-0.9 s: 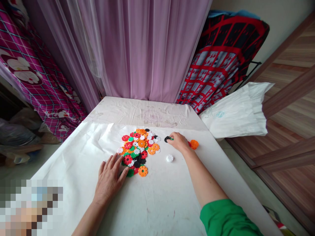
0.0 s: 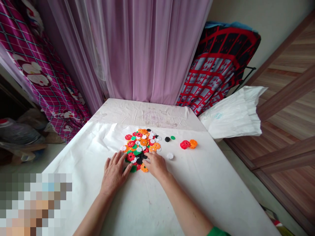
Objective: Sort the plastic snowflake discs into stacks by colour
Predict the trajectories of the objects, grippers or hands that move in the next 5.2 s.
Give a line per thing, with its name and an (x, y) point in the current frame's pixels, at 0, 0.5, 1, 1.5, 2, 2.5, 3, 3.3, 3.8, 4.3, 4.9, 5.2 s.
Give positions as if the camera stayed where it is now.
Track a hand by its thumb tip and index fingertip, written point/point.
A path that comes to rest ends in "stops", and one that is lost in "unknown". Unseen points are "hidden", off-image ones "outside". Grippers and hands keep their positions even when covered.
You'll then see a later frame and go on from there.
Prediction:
black snowflake disc: (144, 157) (145, 157) (164, 142) (167, 138) (167, 139) (167, 139) (167, 139) hidden hidden hidden hidden hidden
black snowflake disc: hidden hidden hidden hidden hidden hidden (154, 151) (168, 139) stops
orange snowflake disc: (144, 168) (144, 168) (144, 168) (144, 168) (146, 167) (151, 165) (155, 163) stops
right hand: (144, 161)/(143, 156) (146, 160)/(147, 156) (164, 144)/(165, 142) (168, 139)/(169, 138) (146, 170)/(144, 164) (143, 164)/(143, 162) (154, 154)/(153, 149) (169, 139)/(170, 138) (169, 139)/(169, 137) (167, 142)/(166, 139) (166, 139)/(168, 138) (166, 139)/(168, 137)

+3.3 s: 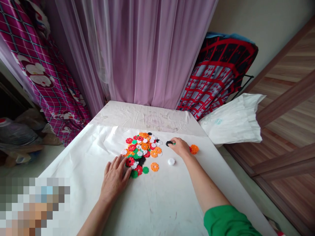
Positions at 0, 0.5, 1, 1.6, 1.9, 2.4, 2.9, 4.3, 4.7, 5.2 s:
left hand: (129, 168)/(127, 159) (128, 168)/(126, 159) (128, 168)/(127, 158) (129, 168)/(127, 159) (129, 168)/(126, 158) (129, 167)/(126, 158) (125, 180)/(124, 168) (142, 160)/(136, 148) (123, 147)/(121, 142) (117, 146)/(115, 141)
right hand: (171, 144)/(171, 142) (170, 144)/(170, 141) (169, 146)/(167, 143) (167, 143)/(169, 143) (168, 143)/(169, 142) (153, 169)/(152, 163) (156, 166)/(154, 166) (153, 169)/(150, 163) (165, 154)/(162, 151) (159, 153)/(156, 148)

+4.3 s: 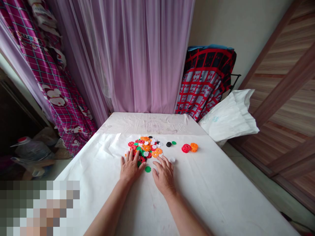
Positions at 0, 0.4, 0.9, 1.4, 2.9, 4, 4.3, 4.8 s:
orange snowflake disc: hidden (157, 149) (157, 149) (157, 149) (157, 149) (157, 149) (154, 153) (161, 162)
left hand: (144, 162)/(138, 151) (126, 150)/(124, 146) (121, 149)/(119, 146) (120, 149)/(119, 145) (123, 149)/(121, 145) stops
right hand: (155, 169)/(152, 163) (166, 154)/(163, 152) (160, 155)/(158, 150) (161, 153)/(161, 148) (162, 160)/(159, 157) (157, 156)/(155, 152) (155, 158)/(155, 152) (165, 168)/(161, 159)

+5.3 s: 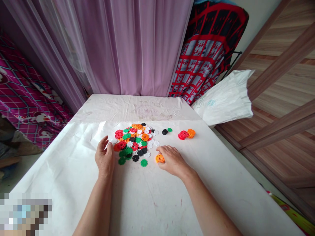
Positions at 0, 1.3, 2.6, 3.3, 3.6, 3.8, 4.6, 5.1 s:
orange snowflake disc: (145, 137) (164, 157) (159, 160) stops
stack of white discs: hidden hidden (169, 150) (166, 141) stops
white snowflake disc: hidden hidden (157, 143) (157, 143) (157, 143) (157, 143) (166, 139) (165, 140)
right hand: (162, 162)/(156, 153) (165, 163)/(161, 154) (173, 152)/(173, 143) (166, 144)/(166, 135) (165, 145)/(165, 135) (161, 143)/(160, 138) (164, 140)/(166, 139) (165, 141)/(167, 139)

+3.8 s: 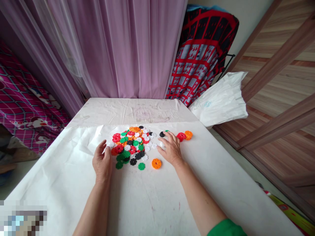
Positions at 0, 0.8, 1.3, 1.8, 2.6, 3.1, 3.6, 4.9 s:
white snowflake disc: (154, 146) (164, 142) (163, 142) (164, 142) (163, 143) (163, 143) (162, 142) hidden
right hand: (159, 146)/(158, 140) (162, 143)/(164, 141) (163, 143)/(165, 141) (163, 143)/(162, 141) (167, 143)/(163, 137) (163, 145)/(158, 140) (162, 144)/(158, 140) (155, 148)/(148, 148)

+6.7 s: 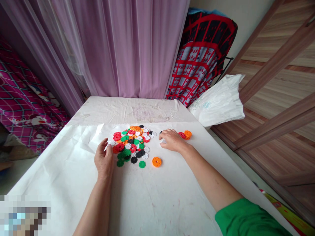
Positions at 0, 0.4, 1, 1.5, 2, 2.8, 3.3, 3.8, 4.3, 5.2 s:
stack of white discs: (162, 143) (162, 143) (162, 143) (162, 143) (162, 143) (162, 143) (163, 143) (170, 141) stops
white snowflake disc: (147, 149) (147, 150) (163, 143) (162, 143) (164, 142) hidden hidden hidden hidden hidden
white snowflake disc: (145, 156) (145, 156) (145, 156) (145, 156) (145, 156) (164, 141) (163, 141) hidden hidden hidden
right hand: (161, 144)/(159, 141) (147, 153)/(144, 149) (167, 142)/(166, 139) (164, 143)/(162, 140) (143, 160)/(145, 156) (167, 141)/(166, 138) (163, 148)/(163, 133) (169, 142)/(173, 133) (175, 146)/(178, 140) (175, 147)/(171, 144)

